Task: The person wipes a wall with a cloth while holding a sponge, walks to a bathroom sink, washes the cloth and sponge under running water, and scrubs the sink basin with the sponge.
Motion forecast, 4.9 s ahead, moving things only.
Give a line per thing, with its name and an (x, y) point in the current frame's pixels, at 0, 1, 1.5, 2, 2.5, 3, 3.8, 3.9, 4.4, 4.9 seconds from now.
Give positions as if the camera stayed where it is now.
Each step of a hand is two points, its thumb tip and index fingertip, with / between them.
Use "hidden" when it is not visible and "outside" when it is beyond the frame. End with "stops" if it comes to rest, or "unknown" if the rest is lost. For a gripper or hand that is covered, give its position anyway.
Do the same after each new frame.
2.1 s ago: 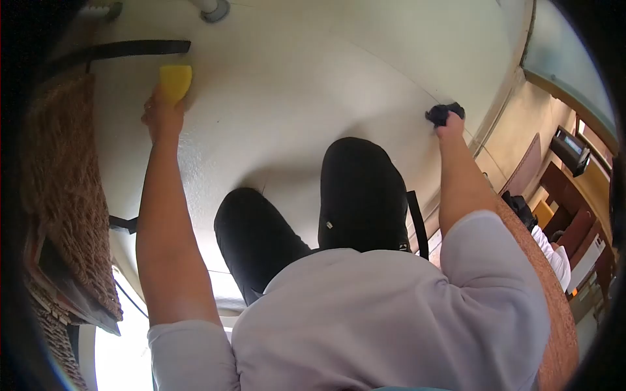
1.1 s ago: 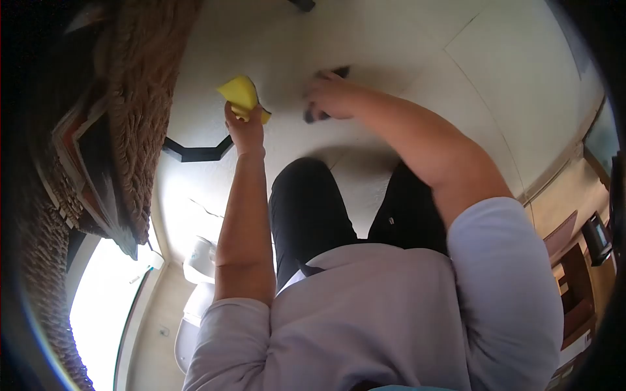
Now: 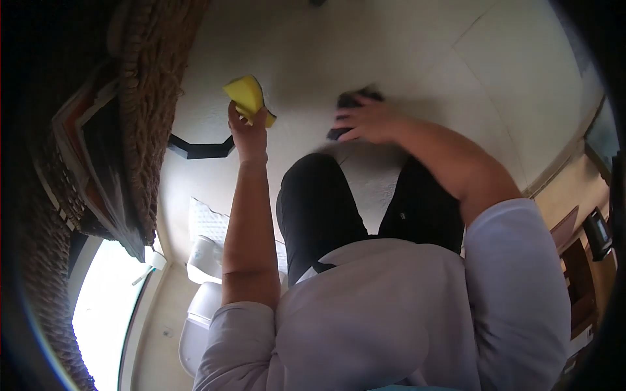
yellow and green sponge: (248, 99) (296, 93) (346, 90) (360, 81) (359, 86) (363, 87) stops
dark gray cloth: (352, 110) (440, 87) (496, 86) (467, 87) (445, 21) (470, 26) (432, 46) (420, 27) (353, 23) (313, 45)
left hand: (263, 109)/(236, 101) (307, 109)/(279, 89) (350, 110)/(331, 81) (360, 104)/(344, 72) (350, 100)/(342, 83) (351, 106)/(345, 82) (345, 107)/(347, 75) stops
right hand: (361, 130)/(343, 139) (445, 111)/(429, 101) (507, 82)/(514, 71) (475, 77)/(477, 56) (451, 38)/(448, 19) (462, 31)/(465, 15) (435, 35)/(437, 24) (412, 30)/(419, 12) (342, 27)/(328, 16) (321, 46)/(307, 50)

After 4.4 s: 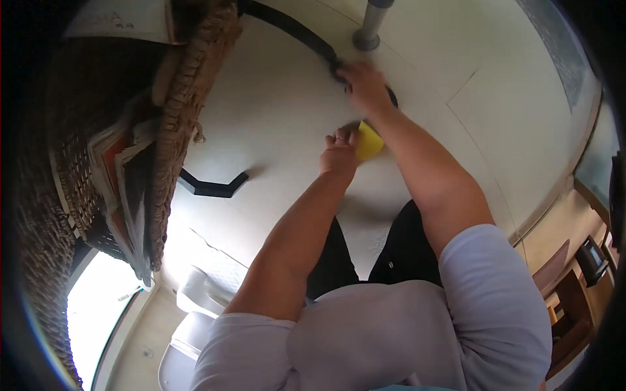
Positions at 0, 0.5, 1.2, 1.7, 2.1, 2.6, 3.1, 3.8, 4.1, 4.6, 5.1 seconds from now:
yellow and green sponge: (367, 142) (367, 142) (367, 142) (329, 110) (363, 139) (293, 132) (273, 136) (344, 71) (314, 83) (284, 158) (274, 176)
dark gray cloth: (360, 82) (321, 101) (361, 97) (426, 103) (422, 106) (366, 165) (331, 151) (453, 124) (400, 95) (351, 78) (300, 121)
left hand: (347, 158)/(351, 131) (348, 158)/(350, 129) (347, 159)/(348, 133) (334, 132)/(321, 102) (349, 161)/(362, 136) (303, 149)/(285, 125) (285, 149)/(263, 130) (351, 89)/(340, 65) (313, 100)/(307, 76) (289, 171)/(271, 151) (283, 187)/(260, 172)
right hand: (350, 85)/(338, 73) (329, 102)/(316, 104) (374, 108)/(364, 96) (436, 94)/(435, 76) (421, 104)/(417, 82) (363, 158)/(351, 146) (325, 169)/(312, 163) (455, 127)/(453, 113) (399, 112)/(397, 90) (355, 85)/(349, 66) (309, 123)/(298, 115)

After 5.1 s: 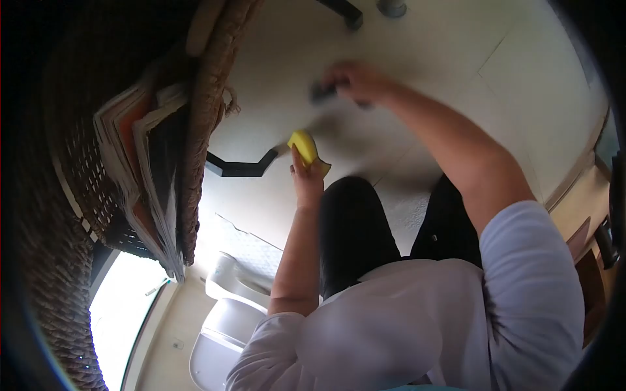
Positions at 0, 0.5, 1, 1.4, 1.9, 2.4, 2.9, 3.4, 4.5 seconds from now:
yellow and green sponge: (306, 151) (294, 158) (313, 142) (302, 145) (371, 103) (370, 103) (367, 104) (370, 103) (572, 181)
dark gray cloth: (333, 91) (371, 139) (354, 81) (345, 93) (455, 125) (471, 62) (407, 155) (462, 136) (499, 238)
left hand: (316, 162)/(290, 148) (303, 167)/(279, 154) (324, 154)/(295, 138) (313, 155)/(286, 141) (373, 128)/(370, 97) (377, 128)/(369, 102) (370, 130)/(364, 98) (376, 127)/(364, 95) (569, 215)/(572, 143)
right hand: (343, 92)/(329, 85) (376, 156)/(374, 160) (358, 76)/(341, 76) (356, 112)/(348, 114) (465, 129)/(459, 128) (476, 75)/(473, 57) (406, 176)/(395, 174) (459, 159)/(456, 157) (501, 237)/(495, 233)

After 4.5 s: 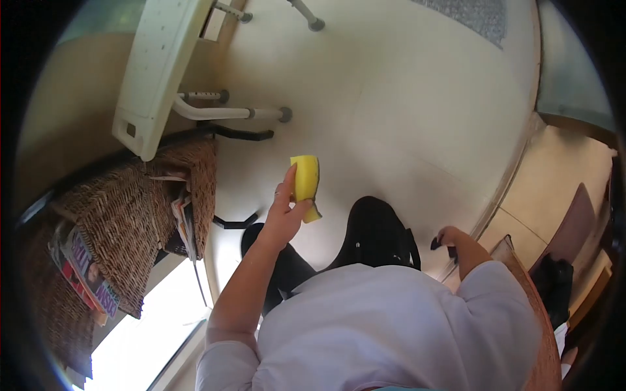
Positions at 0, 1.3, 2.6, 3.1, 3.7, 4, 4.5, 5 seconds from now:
yellow and green sponge: (306, 184) hidden hidden hidden hidden hidden hidden (478, 303)
dark gray cloth: (443, 245) hidden hidden hidden hidden hidden outside (410, 305)
right hand: (444, 244)/(437, 242) outside unknown

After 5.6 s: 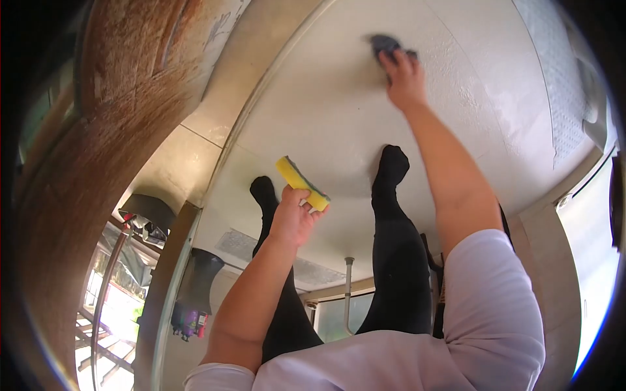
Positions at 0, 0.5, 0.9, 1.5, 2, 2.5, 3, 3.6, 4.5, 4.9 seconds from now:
yellow and green sponge: (302, 184) (297, 193) (294, 201) (274, 183) (254, 202) (230, 219) (185, 358) (133, 385) hidden hidden
dark gray cloth: (390, 49) (331, 136) (395, 66) (346, 137) (284, 139) (325, 213) (291, 387) hidden hidden hidden
left hand: (305, 192)/(306, 184) (301, 204)/(300, 189) (297, 213)/(294, 195) (278, 193)/(275, 180) (256, 212)/(256, 198) (233, 229)/(234, 214) (189, 365)/(189, 352) (139, 390)/(132, 381) unknown
right hand: (393, 74)/(380, 56) (344, 149)/(334, 141) (398, 51)/(421, 50) (339, 154)/(345, 136) (287, 155)/(276, 146) (327, 217)/(320, 211) outside/(277, 375) unknown

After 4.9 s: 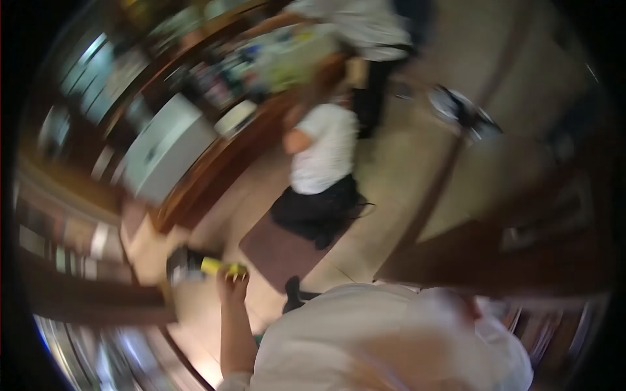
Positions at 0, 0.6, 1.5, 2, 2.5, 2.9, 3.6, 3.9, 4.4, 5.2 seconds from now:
yellow and green sponge: (223, 268) (320, 218) (280, 199) (190, 142) (157, 159) (133, 162) (142, 151) (141, 135) stops
dark gray cloth: hidden (392, 332) (382, 324) (354, 308) (297, 165) (234, 143) (156, 132) (159, 142) (163, 144) (161, 136)
left hand: (225, 266)/(230, 264) (315, 220)/(328, 217) (276, 204)/(289, 196) (187, 152)/(196, 148) (155, 157)/(157, 153) (135, 164)/(129, 159) (146, 158)/(138, 152) (157, 142)/(151, 137) (156, 141)/(154, 142) (151, 125)/(151, 123)
right hand: (448, 291)/(447, 288) (393, 330)/(398, 324) (383, 324)/(389, 320) (355, 308)/(365, 303) (286, 155)/(291, 151) (234, 137)/(233, 135) (156, 127)/(155, 122) (146, 127)/(144, 127) (176, 72)/(182, 63) (160, 120)/(163, 121)

